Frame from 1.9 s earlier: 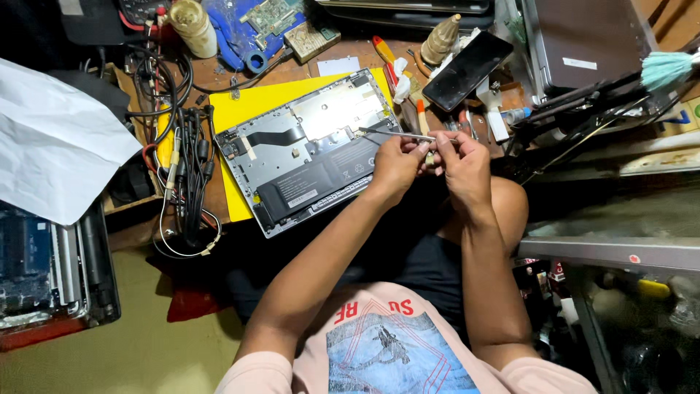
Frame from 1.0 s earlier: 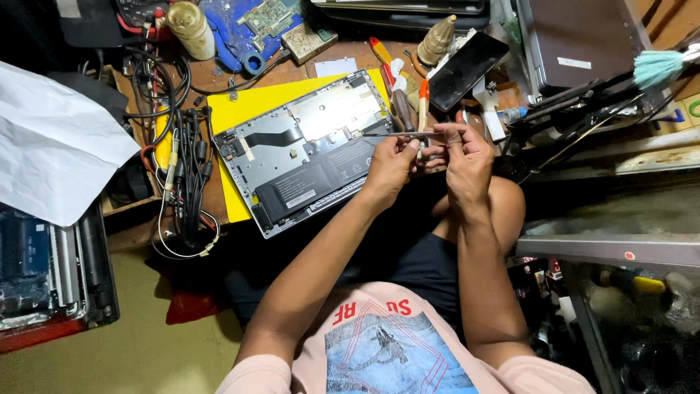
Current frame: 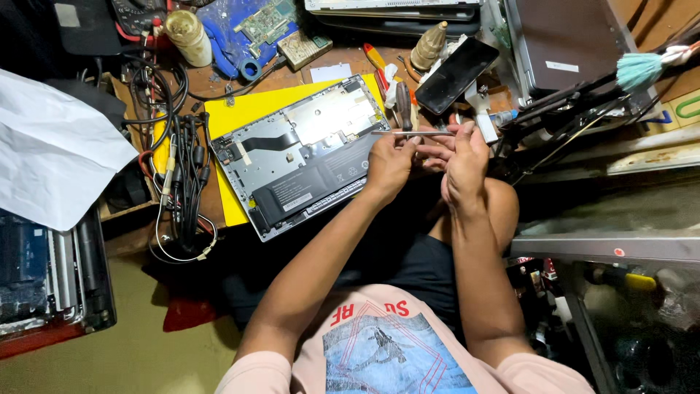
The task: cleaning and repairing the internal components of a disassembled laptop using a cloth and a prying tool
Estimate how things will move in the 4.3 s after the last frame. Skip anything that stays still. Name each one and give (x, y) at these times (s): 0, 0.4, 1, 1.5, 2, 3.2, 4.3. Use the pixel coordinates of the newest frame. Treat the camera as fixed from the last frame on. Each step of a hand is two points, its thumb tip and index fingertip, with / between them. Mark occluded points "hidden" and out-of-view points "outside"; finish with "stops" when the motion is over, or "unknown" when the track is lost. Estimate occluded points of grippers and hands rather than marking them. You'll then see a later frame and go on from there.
thin metal prying tool: (420, 134) (437, 133) (457, 143) (436, 147) (423, 128) hidden hidden
dark-handled screwdriver: (404, 107) (404, 108) (405, 113) (381, 116) (376, 116) (378, 110) (415, 145)
small paintbrush with orange-tipped handle: (416, 119) (413, 126) (410, 136) (410, 136) (410, 136) (426, 106) (406, 113)
left hand: (421, 132)/(419, 136) (421, 134)/(422, 135) (413, 142)/(415, 141) (402, 139)/(405, 135) (393, 138)/(400, 134) (383, 141)/(389, 145) (376, 168)/(390, 167)
right hand: (473, 123)/(455, 129) (500, 133)/(481, 131) (527, 148)/(512, 144) (445, 139)/(433, 147) (428, 150)/(426, 139) (415, 132)/(416, 129) (415, 133)/(408, 129)

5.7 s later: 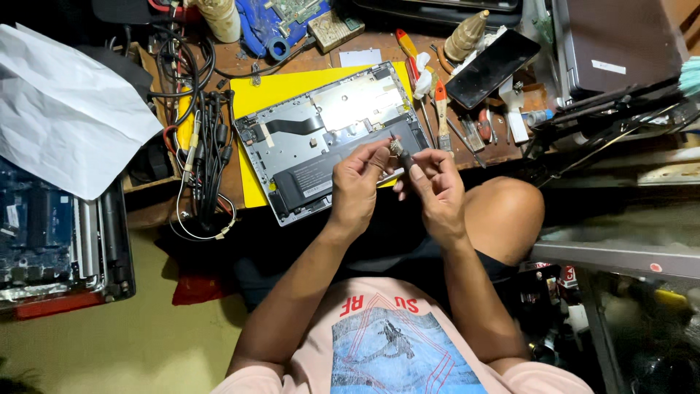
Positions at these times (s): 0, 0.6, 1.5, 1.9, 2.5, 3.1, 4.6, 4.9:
dark-handled screwdriver: (407, 163) (387, 174) (370, 165) (366, 157) (354, 114) (356, 111) (376, 148) (376, 150)
left hand: (386, 148)/(394, 141) (388, 152)/(392, 145) (369, 139)/(379, 146) (370, 139)/(375, 145) (355, 84)/(364, 91) (358, 72)/(362, 85) (373, 119)/(384, 125) (373, 123)/(383, 130)
right hand: (414, 169)/(416, 158) (412, 155)/(408, 154) (378, 139)/(382, 144) (373, 127)/(386, 139) (380, 51)/(379, 75) outside (379, 112)/(383, 115) (383, 113)/(385, 123)

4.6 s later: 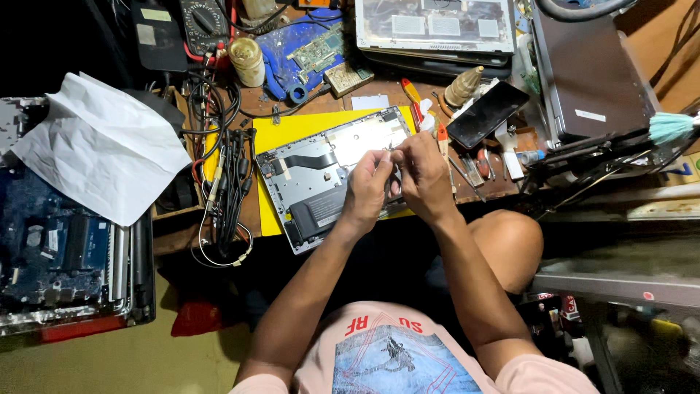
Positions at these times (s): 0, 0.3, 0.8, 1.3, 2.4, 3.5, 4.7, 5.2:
dark-handled screwdriver: (389, 182) (390, 184) (389, 180) (379, 178) (380, 179) (372, 184) stops
left hand: (388, 157)/(397, 162) (387, 160)/(396, 166) (390, 161)/(396, 167) (392, 166)/(389, 163) (396, 175)/(393, 175) (370, 156)/(377, 166) (364, 156)/(366, 164) (366, 157)/(368, 164)
right hand: (395, 150)/(398, 153) (399, 152)/(399, 160) (420, 141)/(413, 154) (409, 149)/(396, 149) (400, 164)/(399, 165) (383, 155)/(378, 168) outside outside

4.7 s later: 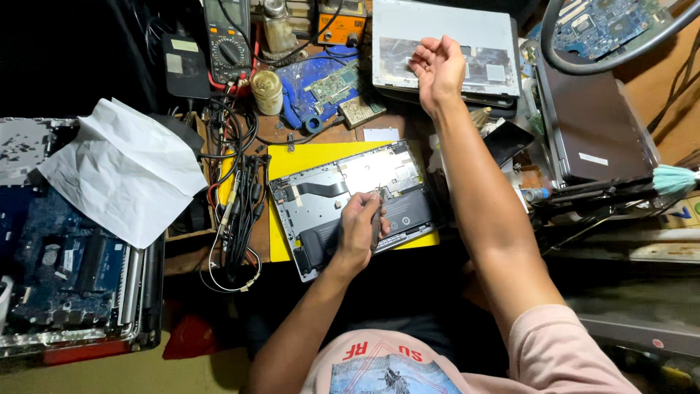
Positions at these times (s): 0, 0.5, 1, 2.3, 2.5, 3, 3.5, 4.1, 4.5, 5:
dark-handled screwdriver: (376, 222) (379, 223) (380, 227) (386, 225) (387, 225) (388, 225) (380, 224) (385, 234) (397, 238) (456, 229)
left hand: (377, 194)/(378, 202) (379, 195)/(381, 202) (380, 199)/(384, 206) (386, 200)/(392, 207) (386, 200)/(390, 208) (380, 202)/(383, 210) (374, 203)/(379, 206) (377, 215)/(384, 215) (390, 224)/(394, 225) (407, 254)/(382, 210)
right hand: (446, 38)/(426, 41) (443, 37)/(421, 41) (444, 42)/(431, 43) (401, 209)/(402, 192) (399, 210)/(399, 199) (404, 195)/(402, 197) (425, 77)/(422, 80) (393, 214)/(385, 210) (402, 224)/(397, 219) (471, 207)/(457, 200)

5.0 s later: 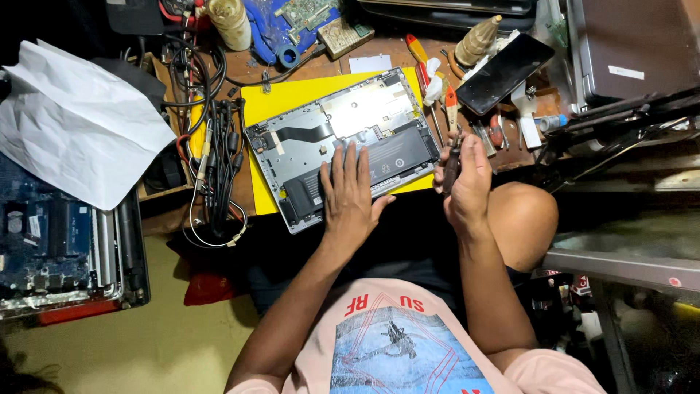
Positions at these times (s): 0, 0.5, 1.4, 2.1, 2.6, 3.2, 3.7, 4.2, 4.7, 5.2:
dark-handled screwdriver: (452, 166) (465, 138) (443, 128) (432, 111) (421, 121) (434, 116) stops
left hand: (397, 197)/(367, 150) (393, 197)/(365, 157) (393, 196)/(365, 156) (393, 192)/(365, 155) (415, 152)/(402, 122) (417, 152)/(405, 131) stops
right hand: (468, 139)/(453, 132) (441, 137)/(453, 127) (433, 124)/(444, 120) (415, 123)/(423, 95) (430, 116)/(415, 88) (435, 113)/(433, 86) (442, 108)/(435, 88) (438, 111)/(436, 91) stops

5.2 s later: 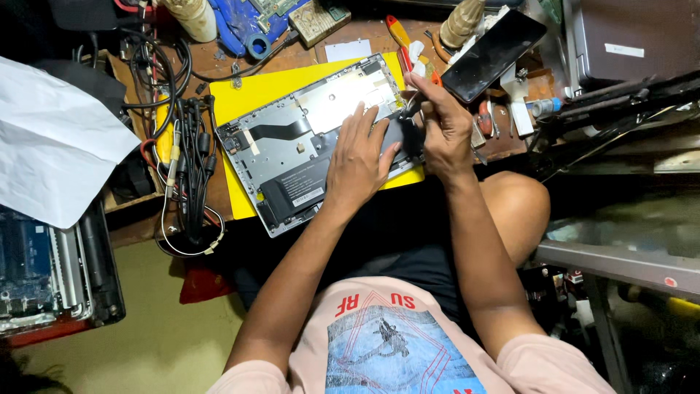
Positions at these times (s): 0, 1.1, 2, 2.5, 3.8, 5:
dark-handled screwdriver: (413, 105) (415, 104) (418, 102) (441, 95) (474, 103) (424, 153)
left hand: (398, 145)/(387, 122) (398, 144)/(387, 122) (397, 147)/(386, 122) (395, 145)/(385, 121) (384, 140)/(382, 135) (387, 139)/(386, 137)
right hand: (420, 106)/(410, 77) (422, 103)/(414, 74) (419, 109)/(423, 73) (437, 98)/(462, 63) (463, 108)/(494, 75) (408, 161)/(420, 133)

